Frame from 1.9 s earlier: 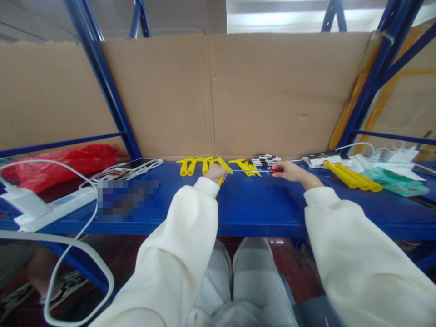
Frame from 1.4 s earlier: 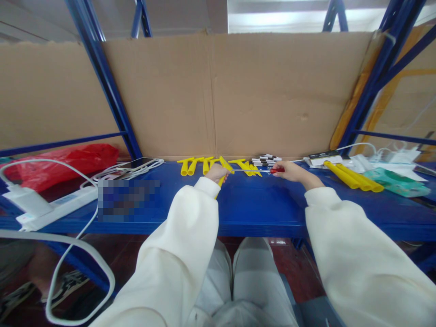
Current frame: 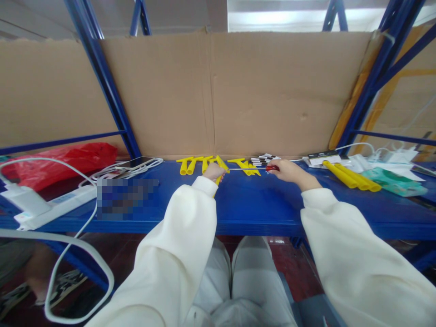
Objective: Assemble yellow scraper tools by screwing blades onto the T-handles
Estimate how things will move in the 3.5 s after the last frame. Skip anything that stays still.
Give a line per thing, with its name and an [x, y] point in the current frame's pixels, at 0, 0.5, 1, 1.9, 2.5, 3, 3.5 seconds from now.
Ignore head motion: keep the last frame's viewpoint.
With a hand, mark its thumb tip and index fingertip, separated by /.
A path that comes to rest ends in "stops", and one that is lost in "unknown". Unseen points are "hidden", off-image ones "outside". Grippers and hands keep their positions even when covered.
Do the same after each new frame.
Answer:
right hand: [270, 171]/[267, 171] [266, 173]/[265, 171] [265, 171]/[264, 171] [264, 174]/[265, 174] stops

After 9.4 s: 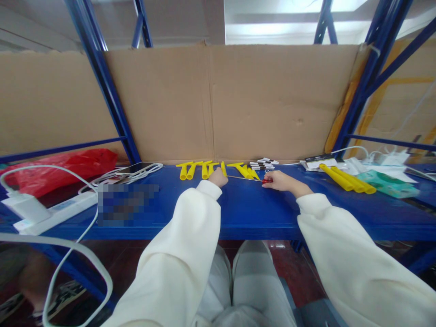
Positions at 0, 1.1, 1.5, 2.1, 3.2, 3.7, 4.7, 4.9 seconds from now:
yellow T-handle scraper: [223, 170] [224, 170] [224, 170] [234, 178] [242, 174] [245, 172] [242, 168] [235, 175]
left hand: [223, 180]/[223, 174] [223, 178]/[224, 175] [222, 180]/[223, 174] [230, 184]/[229, 173] [236, 178]/[243, 164] [240, 177]/[246, 160] [241, 178]/[239, 168] [239, 182]/[237, 173]
right hand: [262, 184]/[266, 184] [263, 183]/[266, 185] [267, 185]/[268, 185] [264, 185]/[265, 185] [250, 180]/[249, 180] [249, 180]/[253, 183] [258, 170]/[261, 174] [259, 183]/[261, 183]

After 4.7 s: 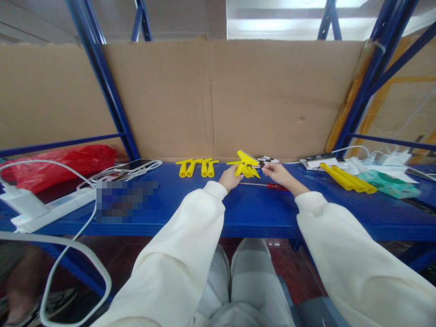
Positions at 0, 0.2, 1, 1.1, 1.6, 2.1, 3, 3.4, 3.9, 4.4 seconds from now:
red-handled screwdriver: [263, 185] [263, 185] [273, 182] [273, 182] [281, 182] stops
yellow T-handle scraper: [242, 165] [235, 173] [237, 176] [237, 176] [231, 178] [229, 180] [228, 183] stops
black and white packaging card: hidden hidden hidden hidden [266, 159] [263, 159] [241, 162] [239, 163] [238, 163] [239, 158]
left hand: [241, 176]/[239, 165] [239, 180]/[237, 171] [242, 178]/[243, 175] [242, 178]/[243, 175] [232, 180]/[232, 176] [232, 176]/[229, 171] [234, 156]/[235, 160] [236, 159]/[234, 165] [233, 163]/[232, 164] [228, 164]/[225, 162]
right hand: [258, 168]/[262, 172] [259, 181]/[261, 181] [277, 185]/[277, 183] [275, 185]/[275, 181] [273, 168]/[270, 165] [266, 166]/[261, 162] [248, 171]/[241, 165] [248, 174]/[237, 166] [246, 176]/[233, 166] [256, 162]/[251, 158]

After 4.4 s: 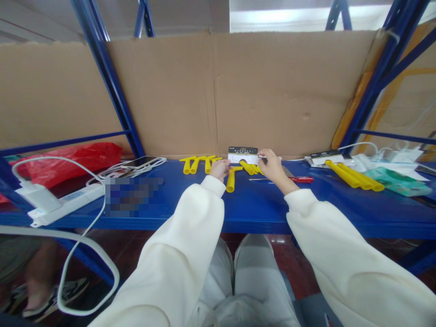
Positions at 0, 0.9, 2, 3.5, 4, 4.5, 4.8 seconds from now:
yellow T-handle scraper: [231, 179] [231, 179] [226, 172] hidden hidden [208, 161] [219, 161]
black and white packaging card: [243, 155] [240, 154] [246, 151] [244, 161] [243, 159] [240, 159] [237, 165]
right hand: [259, 159]/[254, 155] [251, 161]/[251, 163] [254, 156]/[259, 159] [253, 156]/[260, 162] [256, 157]/[260, 161] [254, 159]/[259, 163] [249, 161]/[255, 165]

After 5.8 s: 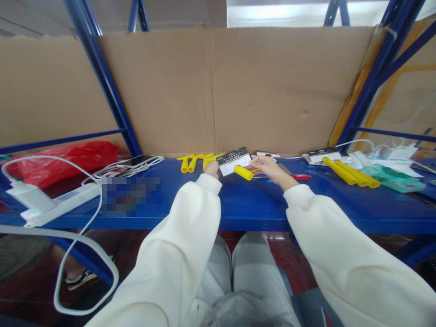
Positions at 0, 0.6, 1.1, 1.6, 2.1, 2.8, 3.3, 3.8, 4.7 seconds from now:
yellow T-handle scraper: hidden [242, 173] [244, 173] [250, 176] [254, 176] [253, 177] [255, 178] [257, 180] [258, 182]
right hand: [245, 161]/[252, 164] [247, 161]/[253, 163] [248, 160]/[253, 162] [252, 158]/[255, 160] [254, 157]/[256, 159] [250, 164]/[253, 162] [245, 170]/[247, 164] [242, 178]/[245, 171] [243, 182]/[237, 176]

